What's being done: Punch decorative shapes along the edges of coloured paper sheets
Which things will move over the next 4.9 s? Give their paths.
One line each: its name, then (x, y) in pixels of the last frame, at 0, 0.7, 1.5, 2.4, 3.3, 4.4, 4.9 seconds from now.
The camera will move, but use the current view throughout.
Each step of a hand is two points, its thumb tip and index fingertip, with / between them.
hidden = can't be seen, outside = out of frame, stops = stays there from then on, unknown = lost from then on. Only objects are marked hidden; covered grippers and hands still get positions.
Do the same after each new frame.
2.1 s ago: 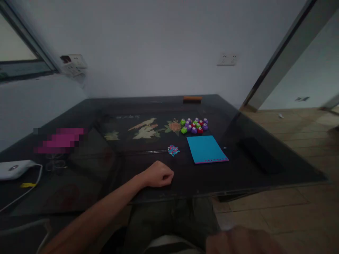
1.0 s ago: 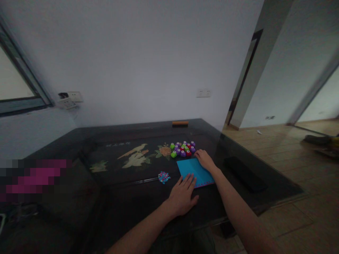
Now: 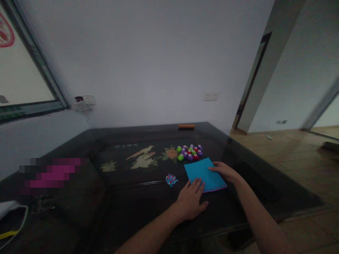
blue paper sheet: (205, 175) (178, 154) (168, 159) (169, 156) (168, 155) (167, 157) (138, 180)
stack of coloured paper: (206, 176) (178, 155) (168, 158) (169, 156) (168, 157) (167, 158) (138, 181)
left hand: (210, 203)/(206, 184) (169, 153)/(167, 147) (160, 156)/(157, 153) (161, 157)/(158, 152) (160, 157)/(158, 151) (158, 158)/(157, 154) (128, 177)/(126, 173)
right hand: (207, 168)/(207, 166) (186, 156)/(185, 151) (175, 156)/(177, 151) (175, 158)/(176, 153) (174, 158)/(174, 154) (174, 157)/(173, 156) (176, 154)/(174, 158)

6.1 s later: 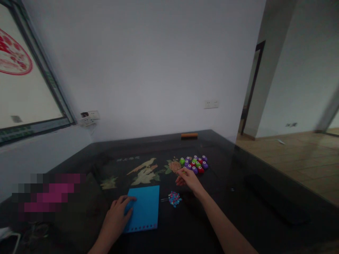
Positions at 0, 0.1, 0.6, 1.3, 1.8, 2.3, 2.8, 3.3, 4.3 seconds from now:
bunch of colourful craft punches: (194, 164) (194, 164) (194, 164) (193, 163) (194, 163) (187, 165) (172, 165) (152, 168) (146, 172)
left hand: (129, 207)/(136, 200) (129, 207)/(136, 199) (149, 177)/(153, 174) (195, 166)/(194, 158) (195, 166)/(195, 161) (188, 167)/(189, 164) (172, 168)/(174, 164) (150, 169)/(152, 166) (145, 172)/(147, 166)
right hand: (178, 170)/(177, 173) (177, 170)/(177, 173) (192, 165)/(192, 163) (195, 162)/(193, 156) (196, 162)/(193, 158) (190, 163)/(188, 158) (174, 164)/(173, 160) (154, 167)/(155, 163) (148, 168)/(150, 166)

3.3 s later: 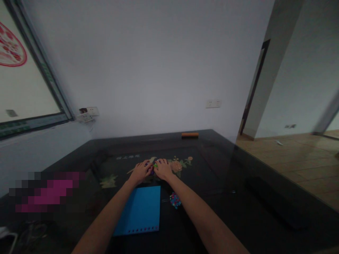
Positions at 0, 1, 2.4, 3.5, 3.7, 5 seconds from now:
bunch of colourful craft punches: (153, 168) (147, 172) (147, 175) stops
left hand: (151, 169)/(153, 166) (146, 172)/(147, 166) (119, 234)/(125, 221) (148, 212)/(149, 216) outside outside
right hand: (155, 167)/(155, 163) (149, 168)/(151, 166) (151, 236)/(148, 219) (175, 199)/(176, 204) (176, 200)/(175, 209) (179, 181)/(179, 189)

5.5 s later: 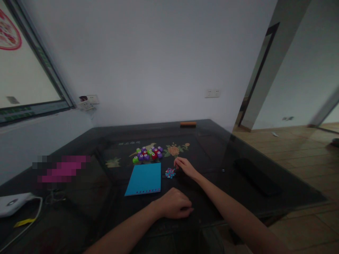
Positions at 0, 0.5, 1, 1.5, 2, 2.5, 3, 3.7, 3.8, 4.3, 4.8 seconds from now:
left hand: (190, 211)/(184, 212) (190, 211)/(183, 212) (190, 211)/(184, 212) (186, 211)/(180, 210) (178, 196)/(169, 202) (175, 185)/(167, 196) (175, 190)/(166, 200) (177, 191)/(171, 197) (176, 188)/(170, 195) (176, 188)/(168, 192) (176, 192)/(174, 193)
right hand: (176, 159)/(175, 166) (175, 160)/(175, 167) (175, 159)/(174, 166) (174, 182)/(181, 181) (175, 186)/(186, 187) (178, 177)/(188, 186) (177, 186)/(187, 192) (177, 192)/(184, 197) stops

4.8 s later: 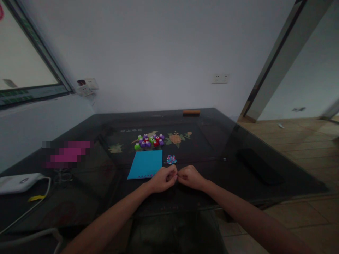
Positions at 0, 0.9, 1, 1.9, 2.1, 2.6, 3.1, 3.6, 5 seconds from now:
left hand: (177, 178)/(174, 178) (175, 181)/(176, 180) (175, 182)/(176, 181) (175, 186)/(176, 186) (175, 187)/(176, 187) (177, 188)/(176, 188) (179, 187)/(176, 187) (154, 155)/(155, 153) (145, 162)/(146, 150)
right hand: (179, 178)/(185, 182) (179, 179)/(185, 183) (178, 179)/(185, 183) (181, 180)/(185, 183) (180, 181)/(184, 183) (181, 182)/(181, 185) (180, 182)/(179, 186) (178, 174)/(186, 175) (157, 155)/(161, 149)

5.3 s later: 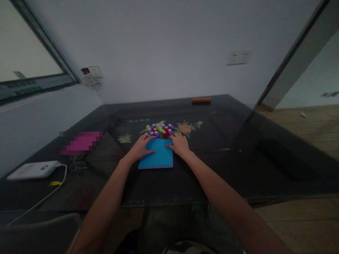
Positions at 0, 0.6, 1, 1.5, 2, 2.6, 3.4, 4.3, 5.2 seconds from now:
blue paper sheet: (157, 153) (158, 153) (156, 151) (153, 134) (156, 126) (155, 126) (137, 118) (137, 117) (165, 117)
red craft punch: (165, 133) (165, 133) (165, 133) (165, 133) (165, 133) (165, 133) (165, 133) (165, 133) (189, 133)
left hand: (155, 151)/(156, 137) (149, 147)/(147, 146) (147, 145)/(142, 148) (142, 134)/(140, 137) (152, 140)/(152, 142) (153, 143)/(151, 146) (146, 135)/(146, 138) (147, 136)/(148, 137) (174, 135)/(172, 135)
right hand: (167, 146)/(169, 138) (168, 144)/(168, 141) (168, 141)/(168, 139) (166, 139)/(166, 140) (170, 132)/(169, 133) (174, 128)/(174, 135) (170, 131)/(169, 135) (164, 136)/(165, 132) (185, 138)/(186, 131)

